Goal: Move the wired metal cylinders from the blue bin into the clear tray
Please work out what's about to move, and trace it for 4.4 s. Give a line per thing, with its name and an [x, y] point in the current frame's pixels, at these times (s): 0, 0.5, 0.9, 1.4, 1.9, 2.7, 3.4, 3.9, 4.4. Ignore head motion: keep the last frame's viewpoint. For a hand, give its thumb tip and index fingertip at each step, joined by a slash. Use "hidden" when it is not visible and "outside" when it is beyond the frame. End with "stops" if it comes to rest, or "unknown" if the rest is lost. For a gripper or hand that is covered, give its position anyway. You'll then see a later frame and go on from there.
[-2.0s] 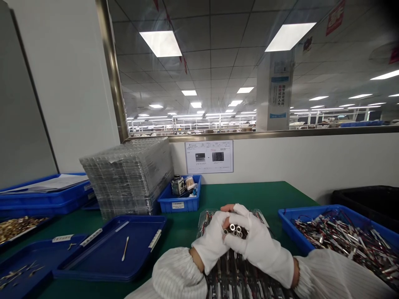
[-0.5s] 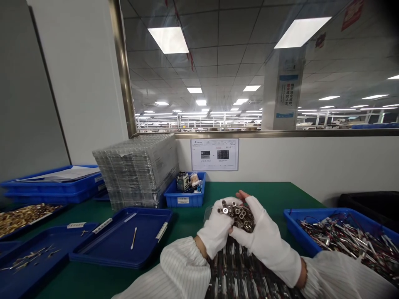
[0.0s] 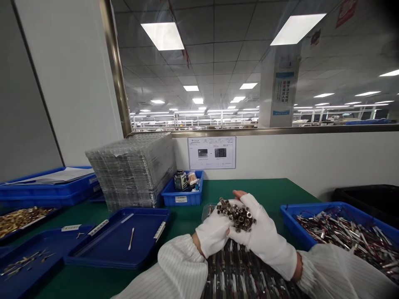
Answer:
bundle of wired metal cylinders: [236, 214] [232, 203] [236, 210] [241, 214] [243, 217] [241, 215] [237, 213] hidden hidden
wired metal cylinder: hidden hidden hidden hidden hidden hidden [251, 208] [212, 217] [139, 216]
left hand: [240, 233]/[246, 240] [244, 209]/[249, 213] [250, 223]/[256, 221] [253, 230]/[259, 227] [256, 235]/[260, 231] [255, 231]/[258, 228] [250, 229]/[257, 221] unknown
right hand: [231, 229]/[236, 194] [256, 188]/[244, 182] [247, 196]/[240, 191] [246, 199]/[239, 198] [246, 206]/[240, 198] [248, 203]/[245, 198] [251, 200]/[250, 198] [208, 224]/[199, 217] [161, 208]/[165, 206]

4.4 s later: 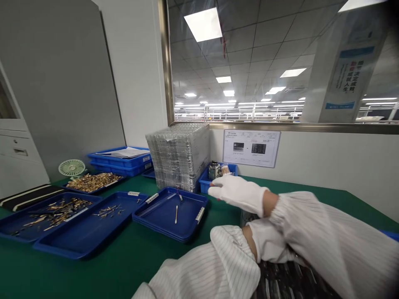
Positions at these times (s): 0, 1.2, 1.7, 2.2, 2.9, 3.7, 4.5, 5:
bundle of wired metal cylinders: hidden [305, 221] [303, 222] [307, 225] [307, 227] [311, 235] [303, 219] [289, 201]
right hand: [213, 191]/[216, 190] [319, 209]/[297, 193] [308, 215]/[292, 200] [308, 211]/[295, 209] [315, 210]/[292, 203] [319, 213]/[295, 192] [333, 194]/[310, 192] [310, 205]/[300, 191]

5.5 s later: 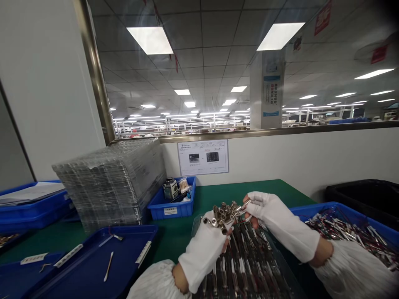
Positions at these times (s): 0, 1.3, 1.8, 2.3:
bundle of wired metal cylinders: [224, 216] [210, 203] [223, 213] hidden
left hand: [229, 222]/[228, 231] [221, 203]/[231, 213] [238, 217]/[245, 231] unknown

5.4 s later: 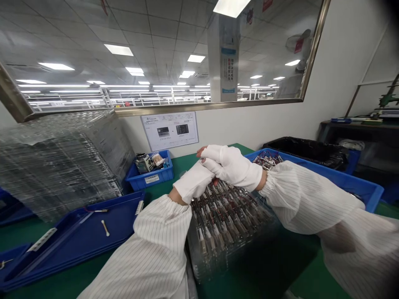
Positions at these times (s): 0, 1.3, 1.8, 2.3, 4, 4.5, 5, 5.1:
bundle of wired metal cylinders: [204, 161] [214, 162] [208, 163] [212, 162] [180, 148] [211, 156] [215, 165] [213, 164]
right hand: [206, 162]/[198, 160] [216, 165]/[208, 155] [203, 166]/[198, 164] [211, 163]/[205, 155] [202, 216]/[204, 222] [222, 161]/[219, 151] [229, 166]/[226, 165] [232, 164]/[229, 162]

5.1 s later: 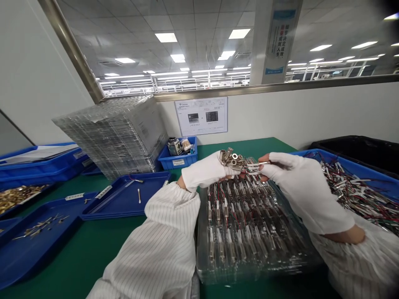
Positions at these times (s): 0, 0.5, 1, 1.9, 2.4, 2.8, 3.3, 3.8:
bundle of wired metal cylinders: [236, 162] [215, 142] [225, 146] [251, 169] [249, 169] [229, 152] [237, 157] [248, 168]
wired metal cylinder: hidden hidden hidden [258, 175] [264, 170] [266, 188] hidden hidden
left hand: [246, 175]/[248, 174] [229, 145]/[229, 151] [238, 152]/[237, 156] [264, 180]/[260, 180] [257, 182]/[254, 184] [243, 159]/[239, 163] [249, 163]/[244, 167] [265, 177]/[258, 187]

